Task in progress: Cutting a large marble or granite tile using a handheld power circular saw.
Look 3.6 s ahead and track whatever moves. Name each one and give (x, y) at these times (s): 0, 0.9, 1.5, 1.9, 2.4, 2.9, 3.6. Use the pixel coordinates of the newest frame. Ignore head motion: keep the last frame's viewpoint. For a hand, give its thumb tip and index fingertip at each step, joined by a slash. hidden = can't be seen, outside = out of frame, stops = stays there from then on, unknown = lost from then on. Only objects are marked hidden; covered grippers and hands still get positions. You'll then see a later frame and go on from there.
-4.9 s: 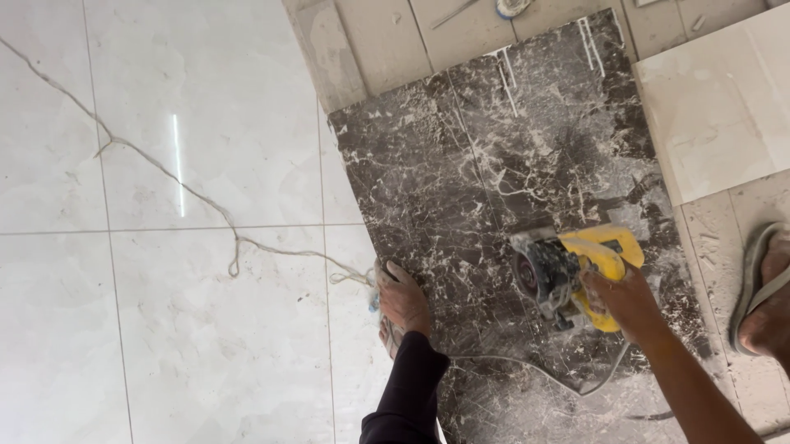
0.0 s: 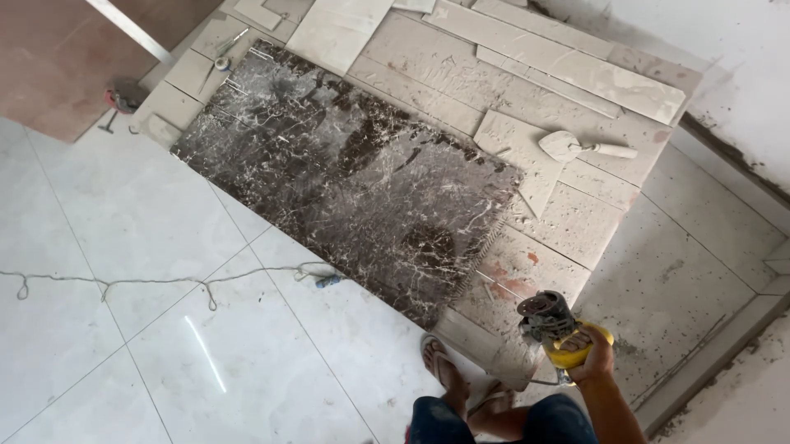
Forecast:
yellow handheld circular saw: (562, 333) (574, 273) (552, 319) (551, 313) (537, 295) stops
large dark marble tile: (348, 179) (348, 179) (348, 179) (348, 179) (386, 198) stops
right hand: (582, 327)/(584, 335) (595, 289)/(596, 291) (574, 321)/(578, 325) (562, 301)/(561, 310) (539, 206)/(540, 199) (507, 195)/(520, 178) (525, 206)/(537, 184)

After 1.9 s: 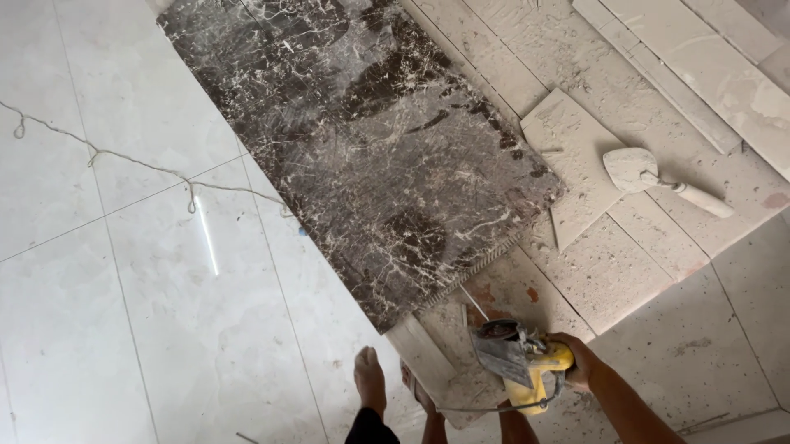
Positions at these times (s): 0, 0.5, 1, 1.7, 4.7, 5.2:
yellow handheld circular saw: (523, 364) (518, 335) (518, 335) (518, 335) (427, 345) (310, 334)
large dark marble tile: (360, 138) (379, 144) (385, 150) (380, 152) (215, 125) (215, 125)
left hand: (372, 350)/(377, 353) (362, 300)/(369, 305) (363, 295)/(368, 298) (368, 315)/(378, 319) unknown
right hand: (549, 332)/(543, 338) (580, 211)/(586, 202) (547, 182)/(575, 166) (563, 204)/(592, 182) (460, 331)/(465, 337) (353, 310)/(354, 313)

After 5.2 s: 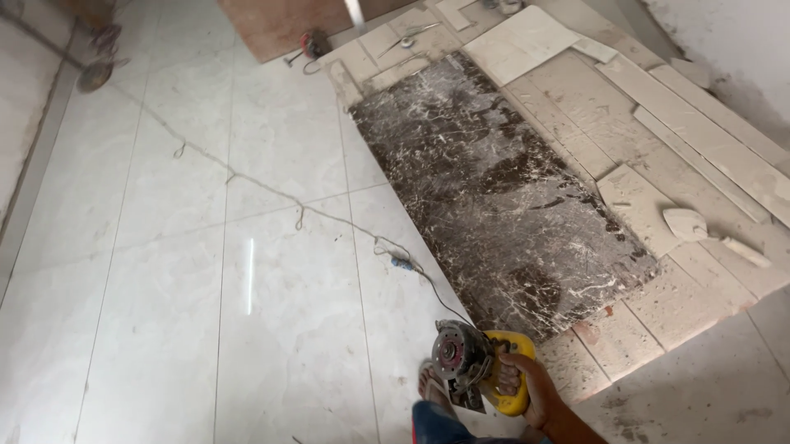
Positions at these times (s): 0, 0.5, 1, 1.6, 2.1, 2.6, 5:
yellow handheld circular saw: (481, 365) (468, 353) (572, 320) (623, 419) (564, 416) (602, 371) hidden
grey saw power cord: (439, 298) (439, 298) (435, 321) (540, 237) (439, 260) (451, 245) hidden
right hand: (503, 354)/(504, 356) (491, 346)/(491, 345) (616, 320)/(603, 308) (661, 429)/(665, 439) (598, 422)/(595, 422) (625, 354)/(625, 353) unknown

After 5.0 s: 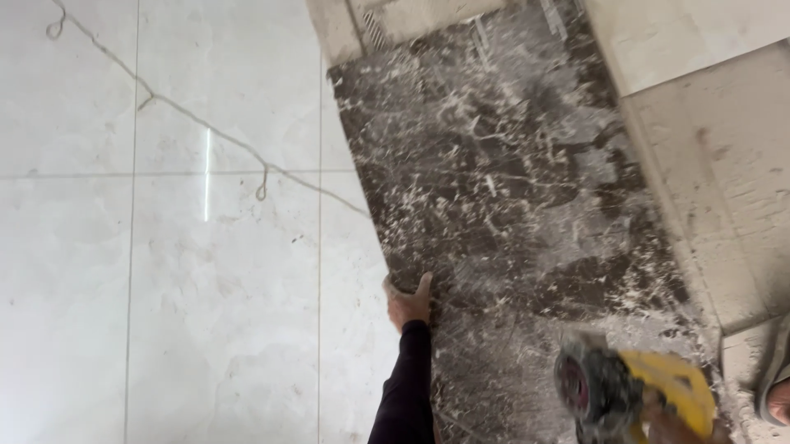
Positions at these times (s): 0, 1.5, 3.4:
yellow handheld circular saw: hidden (551, 325) outside
left hand: (429, 274)/(385, 277) (429, 281)/(394, 283) (405, 258)/(397, 253)

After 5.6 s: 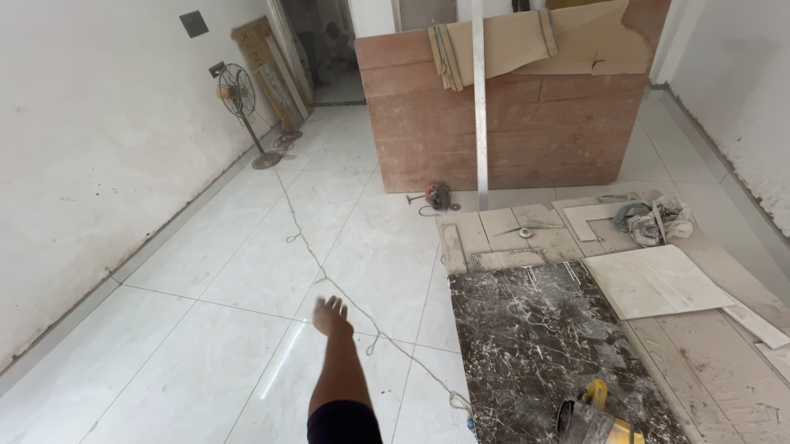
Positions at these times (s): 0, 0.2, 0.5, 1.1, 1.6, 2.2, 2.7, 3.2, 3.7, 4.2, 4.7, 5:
yellow handheld circular saw: (595, 421) (595, 421) (595, 421) (595, 421) (595, 421) (621, 397) outside (585, 318) (568, 287) (563, 291) (557, 294) (554, 295)
left hand: (321, 307)/(327, 302) (376, 324)/(373, 325) unknown

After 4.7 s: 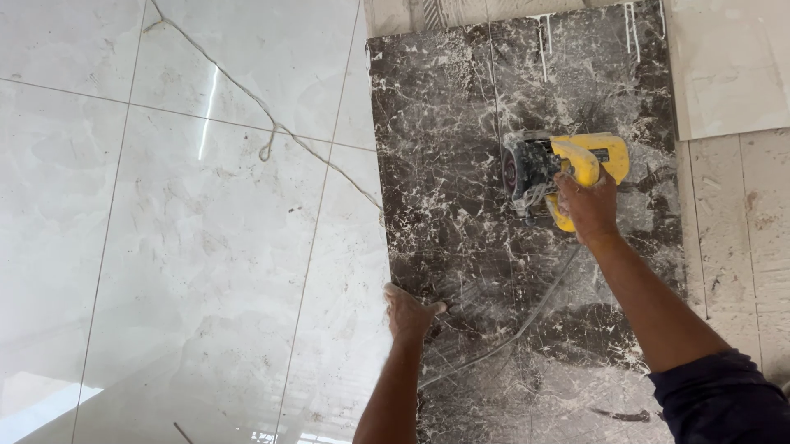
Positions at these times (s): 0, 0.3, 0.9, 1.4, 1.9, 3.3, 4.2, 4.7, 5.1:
yellow handheld circular saw: (565, 176) (564, 178) (565, 174) (565, 180) (565, 182) (566, 188) (567, 195) stops
right hand: (559, 176)/(565, 165) (559, 178)/(565, 167) (556, 172)/(562, 161) (559, 180)/(565, 169) (560, 183)/(564, 172) (567, 190)/(573, 176) (567, 197)/(574, 184) (569, 199)/(574, 187) (564, 202)/(571, 190)

